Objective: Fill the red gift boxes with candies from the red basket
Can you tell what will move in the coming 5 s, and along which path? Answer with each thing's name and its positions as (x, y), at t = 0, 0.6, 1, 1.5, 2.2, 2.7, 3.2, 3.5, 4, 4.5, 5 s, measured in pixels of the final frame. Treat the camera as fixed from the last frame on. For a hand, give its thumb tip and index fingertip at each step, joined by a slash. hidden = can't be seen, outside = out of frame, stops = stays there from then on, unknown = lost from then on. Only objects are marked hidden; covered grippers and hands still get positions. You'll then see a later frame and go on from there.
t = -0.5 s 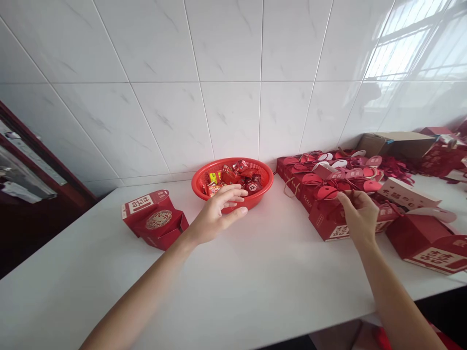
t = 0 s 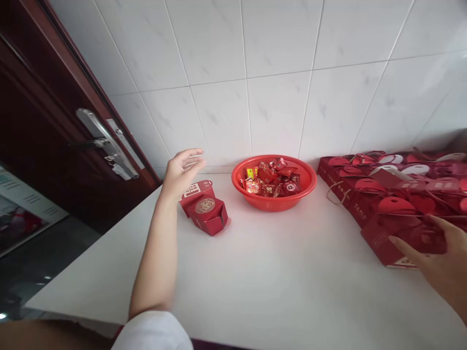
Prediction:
red gift box with round gold emblem: (209, 215) (210, 218) (234, 229) (265, 227) (276, 225) (280, 243) (277, 245) (275, 236) stops
left hand: (207, 162)/(205, 154) (219, 213)/(224, 196) (232, 214)/(246, 216) (262, 210)/(272, 210) (273, 227)/(271, 190) (271, 232)/(275, 218) (258, 261)/(269, 208) (256, 240)/(270, 205) (254, 223)/(261, 206) (271, 204)/(275, 194) (271, 202)/(281, 190)
right hand: (395, 228)/(432, 213) (356, 221)/(366, 202) (275, 225)/(271, 209) (275, 226)/(270, 220) (281, 226)/(265, 209) (283, 230)/(275, 217) (304, 254)/(289, 209) (297, 242)/(288, 204) (305, 214)/(294, 204) (284, 163)/(284, 165) (288, 165)/(287, 166)

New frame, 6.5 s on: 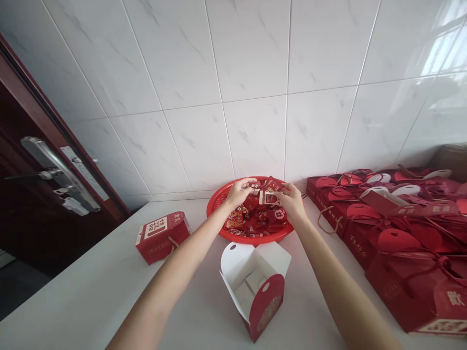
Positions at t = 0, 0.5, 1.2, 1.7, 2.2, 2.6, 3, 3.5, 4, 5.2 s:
bunch of red wrapped candies: (271, 192) (270, 195) (275, 192) (277, 193) (281, 193) (282, 191) (286, 193) (279, 193) (292, 190) (290, 189)
left hand: (252, 191)/(259, 182) (259, 187)/(261, 190) (263, 232)/(268, 216) (263, 226)/(262, 223) (264, 222)/(275, 214) (264, 203)/(265, 204) (259, 182)/(255, 187) (269, 196)/(268, 196) (276, 212)/(276, 206) (258, 216)/(258, 216)
right hand: (275, 192)/(278, 187) (273, 194)/(275, 188) (278, 185)/(284, 191) (281, 184)/(290, 192) (286, 182)/(293, 190) (286, 181)/(292, 189) (286, 182)/(295, 190) (272, 190)/(277, 187) (287, 182)/(293, 183) (280, 183)/(287, 184)

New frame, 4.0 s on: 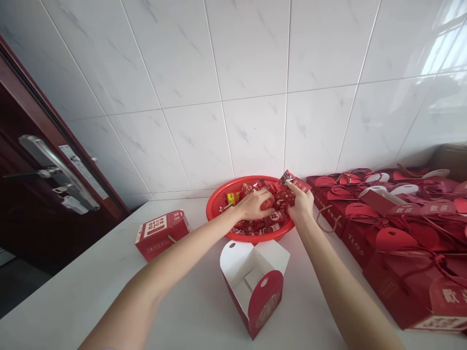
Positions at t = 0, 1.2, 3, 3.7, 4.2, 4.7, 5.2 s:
left hand: (275, 211)/(275, 205) (257, 215)/(258, 215) unknown

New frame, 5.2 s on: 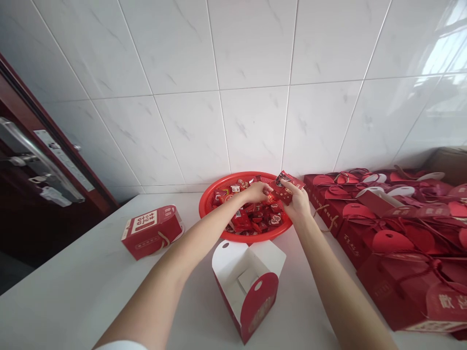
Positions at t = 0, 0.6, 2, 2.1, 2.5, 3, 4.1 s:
red gift box with round gold emblem: (247, 290) (247, 290) (247, 290) (247, 290) (247, 290) (247, 290) (246, 301)
bunch of red wrapped candies: (286, 188) (287, 188) (289, 187) (289, 186) (281, 183) (260, 202) (248, 251)
red wrapped candy: hidden hidden (268, 195) (267, 195) (249, 185) (224, 215) (235, 304)
left hand: (265, 200)/(268, 199) (265, 198)/(268, 201) (273, 190)/(268, 196) (272, 189)/(268, 194) (257, 188)/(259, 177) (230, 210)/(242, 193) (222, 315)/(235, 264)
right hand: (280, 180)/(285, 179) (280, 179)/(286, 180) (284, 179)/(288, 178) (284, 179)/(288, 178) (273, 178)/(274, 177) (249, 203)/(250, 175) (242, 276)/(227, 251)

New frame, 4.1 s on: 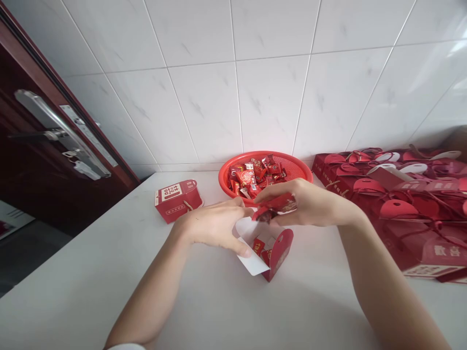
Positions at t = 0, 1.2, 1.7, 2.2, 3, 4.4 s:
red gift box with round gold emblem: (266, 250) (278, 247) (273, 241) (270, 250) (269, 247) (279, 252)
bunch of red wrapped candies: (273, 206) (275, 222) (270, 246) (270, 246) (270, 246) hidden
left hand: (251, 254)/(256, 222) (260, 227)/(268, 236) (265, 214)/(281, 214) (270, 214)/(286, 216) (257, 211)/(273, 209) (279, 227)/(278, 235)
right hand: (269, 224)/(255, 206) (274, 232)/(264, 232) (281, 224)/(276, 232) (293, 269)/(297, 288) (279, 271)/(282, 283) (287, 243)/(288, 225)

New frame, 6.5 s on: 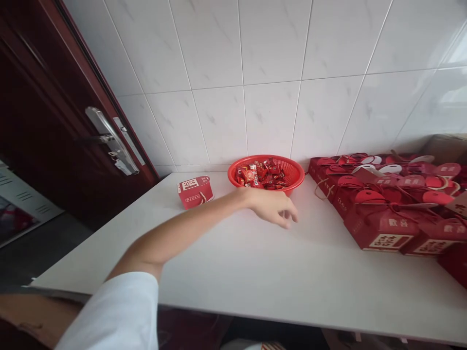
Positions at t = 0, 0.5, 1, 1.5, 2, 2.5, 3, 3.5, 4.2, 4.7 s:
red gift box with rope handles: (195, 192) (199, 192) (219, 187) (266, 227) (266, 232) (264, 234) (268, 222) stops
left hand: (288, 225)/(294, 225) (220, 182)/(210, 179) (212, 170)/(215, 173) (264, 204)/(271, 214) (261, 217)/(267, 207) (242, 234)/(259, 207) (249, 220)/(260, 201) (257, 190)/(258, 183) (256, 169)/(256, 167) (264, 172)/(268, 159)

